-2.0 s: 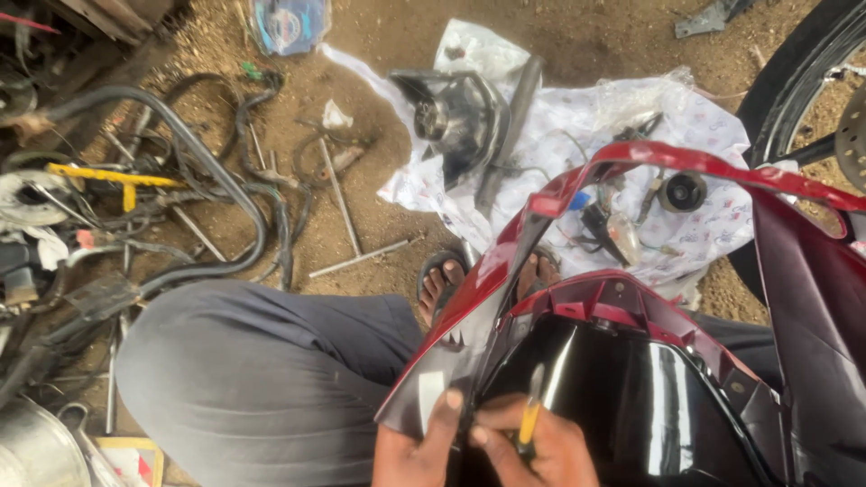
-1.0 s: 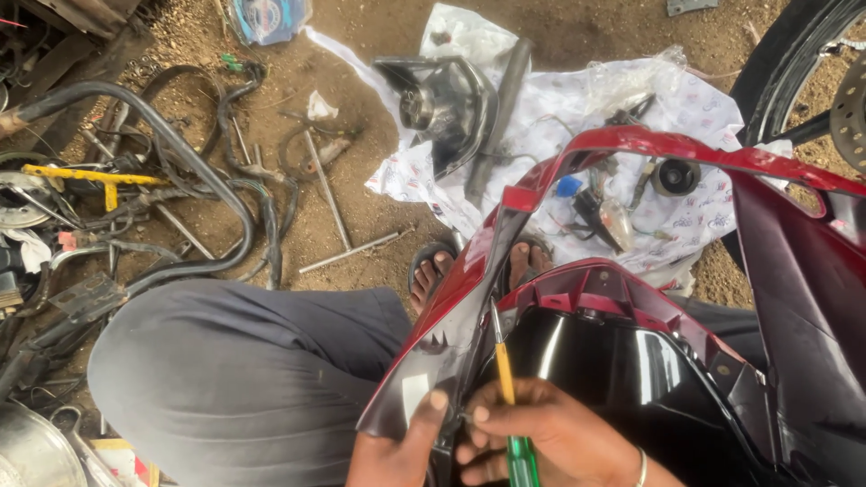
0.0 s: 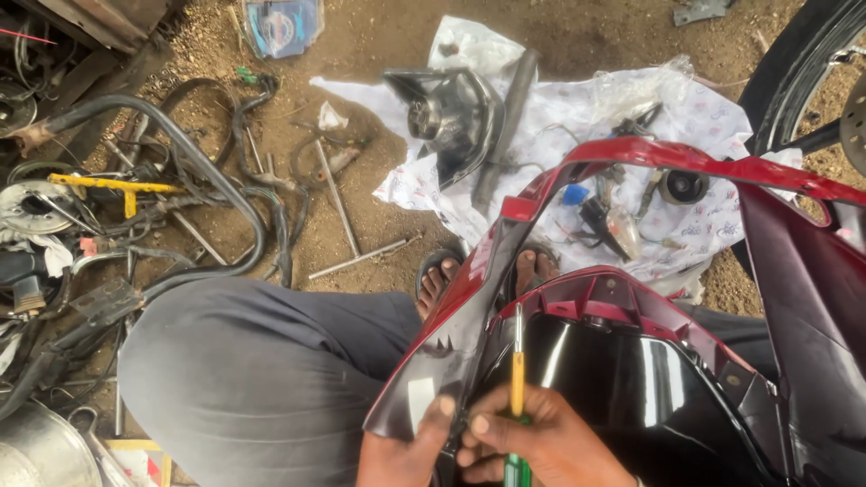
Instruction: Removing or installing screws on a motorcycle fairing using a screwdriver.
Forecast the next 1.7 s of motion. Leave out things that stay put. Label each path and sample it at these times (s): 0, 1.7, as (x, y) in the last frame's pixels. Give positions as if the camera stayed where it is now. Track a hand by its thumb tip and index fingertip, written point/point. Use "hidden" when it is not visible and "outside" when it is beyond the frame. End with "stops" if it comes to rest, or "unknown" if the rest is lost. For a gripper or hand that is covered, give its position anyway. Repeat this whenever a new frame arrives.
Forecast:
yellow and green screwdriver: (517, 400) (542, 474)
right hand: (480, 421)/(477, 425) (585, 481)/(566, 466)

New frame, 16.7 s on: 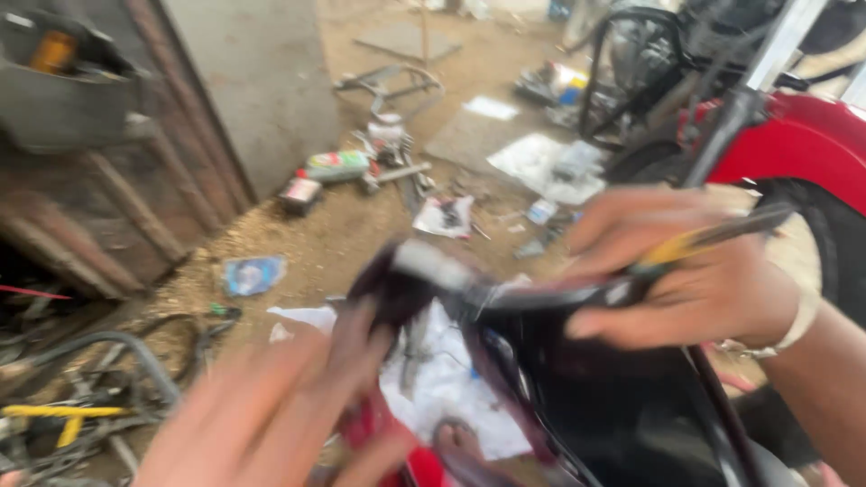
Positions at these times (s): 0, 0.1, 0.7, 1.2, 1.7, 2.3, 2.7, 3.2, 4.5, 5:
red and black motorcycle fairing: (582, 399) (561, 434) (521, 419) (523, 417) (497, 418) (475, 408) (446, 405) (416, 392) (584, 460) (595, 473)
yellow and green screwdriver: (670, 254) (558, 300) (538, 337) (538, 318) (518, 322) (452, 310) (478, 261) (554, 381) hidden hidden
left hand: (418, 422)/(381, 294) (464, 415)/(431, 288) (443, 398)/(442, 366) (449, 344)/(435, 363) (426, 353)/(414, 356) (377, 363)/(372, 358) (346, 376)/(329, 368) (331, 353)/(310, 358) outside outside
right hand: (583, 317)/(588, 260) (523, 367)/(511, 317) (516, 374)/(514, 319) (520, 370)/(535, 352) (502, 368)/(528, 346) (452, 347)/(473, 320) (462, 281)/(473, 261) (517, 383)/(530, 387) unknown

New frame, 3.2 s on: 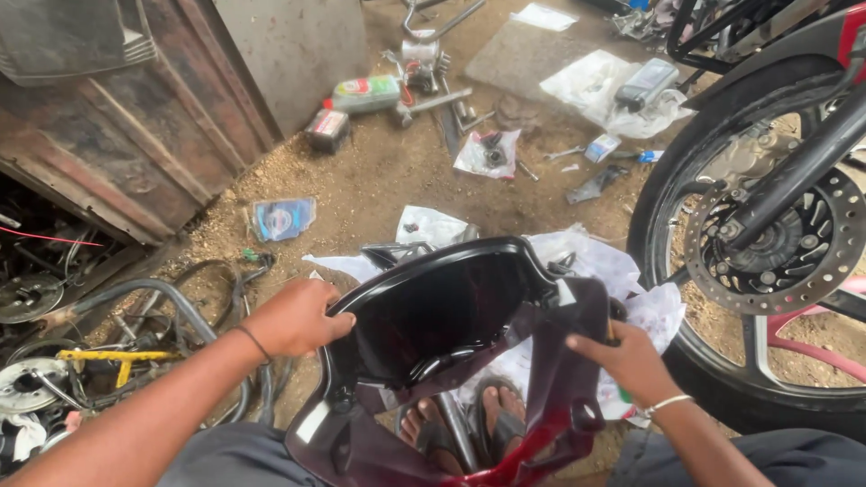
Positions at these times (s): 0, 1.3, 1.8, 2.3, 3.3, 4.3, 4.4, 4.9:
red and black motorcycle fairing: (453, 358) (670, 465) (670, 461) (703, 476) outside outside stops
yellow and green screwdriver: (616, 345) hidden hidden outside outside outside outside outside
left hand: (353, 319)/(330, 322) outside outside outside outside outside outside outside

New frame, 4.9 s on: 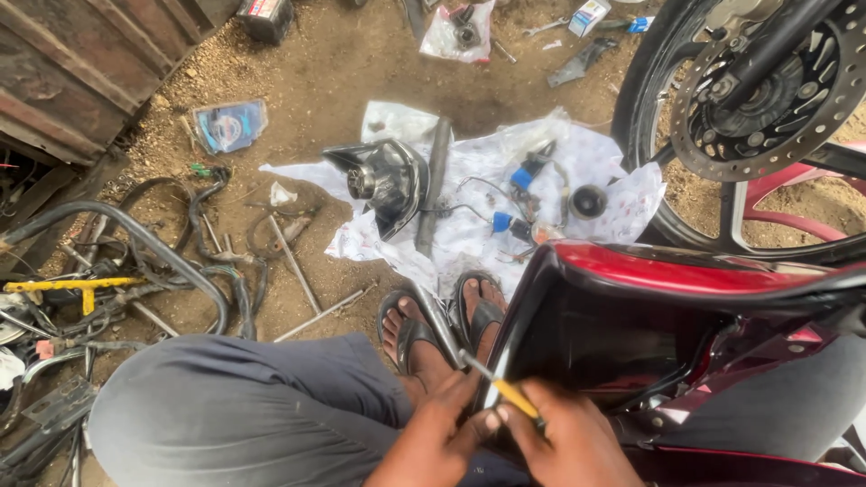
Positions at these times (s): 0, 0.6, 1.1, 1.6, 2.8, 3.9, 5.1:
yellow and green screwdriver: (517, 399) (509, 404) (508, 407) (580, 435) (580, 441) (576, 437) (586, 443)
left hand: (496, 420)/(490, 375) (492, 422)/(496, 404) (493, 422)/(502, 394) (492, 421)/(491, 364) (501, 417)/(496, 369) (496, 419)/(492, 375) (502, 424)/(500, 380)
right hand: (510, 418)/(511, 394) (509, 422)/(505, 398) (502, 419)/(508, 408) (629, 468)/(610, 430) (637, 477)/(613, 443) (632, 475)/(608, 437) (645, 467)/(633, 429)

